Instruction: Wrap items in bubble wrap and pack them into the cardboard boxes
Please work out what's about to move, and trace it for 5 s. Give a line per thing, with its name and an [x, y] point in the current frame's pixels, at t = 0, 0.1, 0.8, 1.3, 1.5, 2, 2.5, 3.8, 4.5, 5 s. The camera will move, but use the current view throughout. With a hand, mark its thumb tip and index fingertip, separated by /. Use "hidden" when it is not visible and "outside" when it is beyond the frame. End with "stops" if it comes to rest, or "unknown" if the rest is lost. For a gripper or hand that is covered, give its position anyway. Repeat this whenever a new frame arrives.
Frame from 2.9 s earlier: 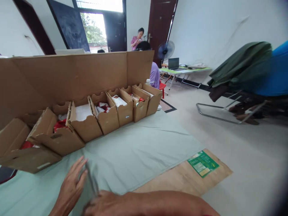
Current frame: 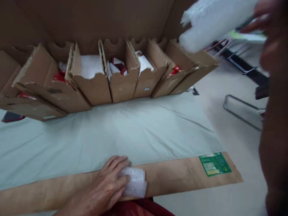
small folded bubble wrap piece: [134, 182] [132, 178] [138, 159] [138, 159] [138, 159] [138, 159] [138, 159] hidden hidden hidden
small bubble wrap piece: [144, 62] [144, 62] [144, 62] [142, 59] [149, 61] [101, 155] [101, 155] hidden hidden hidden
small bubble wrap piece: [112, 69] [112, 69] [112, 69] [112, 69] [112, 69] [112, 69] [115, 22] hidden hidden hidden
long bubble wrap strip: [91, 66] [91, 66] [91, 66] [91, 66] [91, 66] [91, 66] [91, 66] [57, 128] [94, 118] [115, 138]
left hand: [120, 186]/[132, 181] [117, 173]/[127, 175] [106, 137]/[106, 130] [105, 136]/[108, 132] [103, 134]/[105, 129] [93, 130]/[97, 123] [103, 136]/[104, 139] [53, 168]/[64, 130] [89, 135]/[85, 120] [116, 154]/[118, 141]

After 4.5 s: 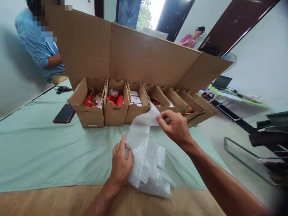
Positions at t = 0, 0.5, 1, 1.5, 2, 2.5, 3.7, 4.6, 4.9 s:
long bubble wrap strip: [142, 135] [149, 156] [150, 153] [150, 153] hidden hidden hidden hidden hidden
small bubble wrap piece: [113, 92] [113, 92] [123, 100] [140, 112] hidden hidden hidden hidden hidden
bundle of bubble wrap pieces: [151, 168] [151, 168] [151, 168] [151, 168] [151, 168] [151, 168] [168, 179] [148, 170] [147, 159]
left hand: [128, 149]/[126, 135] [148, 174]/[148, 161] [149, 172]/[148, 158] [127, 151]/[125, 139] [147, 165]/[148, 158] [146, 164]/[147, 155] [148, 158]/[152, 151] [131, 182]/[133, 153] [132, 176]/[139, 153]
right hand: [157, 119]/[158, 121] [154, 140]/[152, 140] unknown

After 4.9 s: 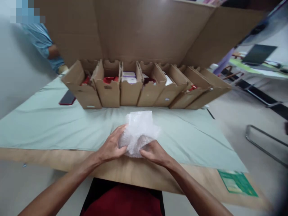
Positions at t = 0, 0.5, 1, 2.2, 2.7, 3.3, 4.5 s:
bundle of bubble wrap pieces: [139, 133] [36, 107] [41, 113] hidden hidden hidden hidden
left hand: [124, 146]/[130, 127] [30, 124]/[22, 108] [25, 120]/[27, 109] [137, 138]/[140, 128] [134, 139]/[143, 130] [138, 142]/[145, 132] [141, 139]/[144, 131]
right hand: [141, 150]/[135, 146] [62, 121]/[63, 119] [62, 121]/[55, 111] [213, 111]/[210, 102] [225, 96]/[221, 90] [177, 108]/[178, 102] [186, 86]/[184, 87]

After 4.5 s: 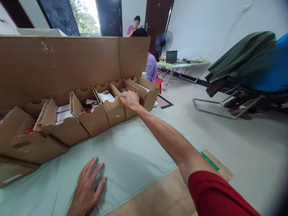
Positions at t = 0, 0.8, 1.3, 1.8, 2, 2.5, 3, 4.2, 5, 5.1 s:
open cardboard box holding a Super Meal carton: [148, 94] [146, 95] [163, 115] [194, 147] [188, 145] [95, 134] [100, 129] [81, 141] stops
left hand: [101, 177]/[102, 164] [76, 193]/[80, 176] [89, 198]/[96, 183] [155, 158]/[150, 133] [155, 157]/[151, 134] [80, 168]/[64, 154] [57, 181]/[47, 163] outside outside outside
right hand: [122, 98]/[123, 98] [154, 96]/[151, 88] [183, 125]/[177, 125] [215, 185]/[219, 166] [195, 170]/[201, 162] [115, 143]/[114, 130] [115, 146]/[114, 137] [110, 181]/[107, 175] [139, 191]/[138, 193] [140, 190]/[139, 191]

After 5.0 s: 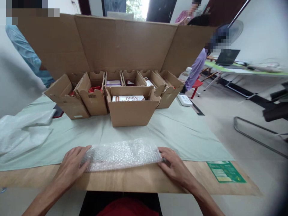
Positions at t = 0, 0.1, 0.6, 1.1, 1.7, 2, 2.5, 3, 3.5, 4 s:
rectangular bubble wrap sheet: [123, 155] [123, 157] [121, 159] [125, 156] [124, 170] [123, 167] [129, 163] [125, 155] [125, 155] [126, 159]
left hand: [84, 158]/[89, 147] [84, 156]/[89, 146] [102, 154]/[108, 147] [113, 154]/[121, 140] [83, 197]/[90, 180] [84, 151]/[82, 141] [95, 145]/[98, 140] [106, 119]/[105, 106] [115, 113]/[111, 93] [110, 170]/[115, 154]
right hand: [162, 160]/[161, 162] [163, 160]/[162, 161] [145, 149]/[143, 151] [149, 145]/[146, 148] [172, 206]/[162, 182] [158, 152]/[158, 145] [160, 142]/[159, 138] [152, 98]/[149, 96] [146, 96]/[144, 97] [141, 163]/[137, 152]

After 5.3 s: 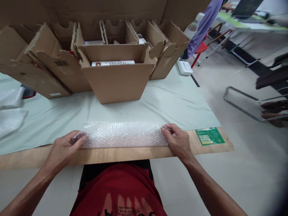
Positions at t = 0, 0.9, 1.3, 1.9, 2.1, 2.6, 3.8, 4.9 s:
rectangular bubble wrap sheet: [124, 134] [126, 151] [126, 157] [119, 130] [120, 129] [118, 132] [119, 141] [143, 51]
left hand: [85, 139]/[84, 139] [98, 111]/[100, 113] [122, 143]/[129, 138] [116, 147]/[119, 137] [115, 146]/[116, 138] [113, 145]/[116, 139] [120, 145]/[121, 134] [113, 137]/[118, 131]
right hand: [164, 128]/[163, 130] [151, 176]/[146, 152] [135, 189]/[130, 186] [135, 148]/[134, 128] [135, 154]/[127, 146] [134, 144]/[131, 138] [129, 145]/[124, 140] [148, 55]/[153, 54]

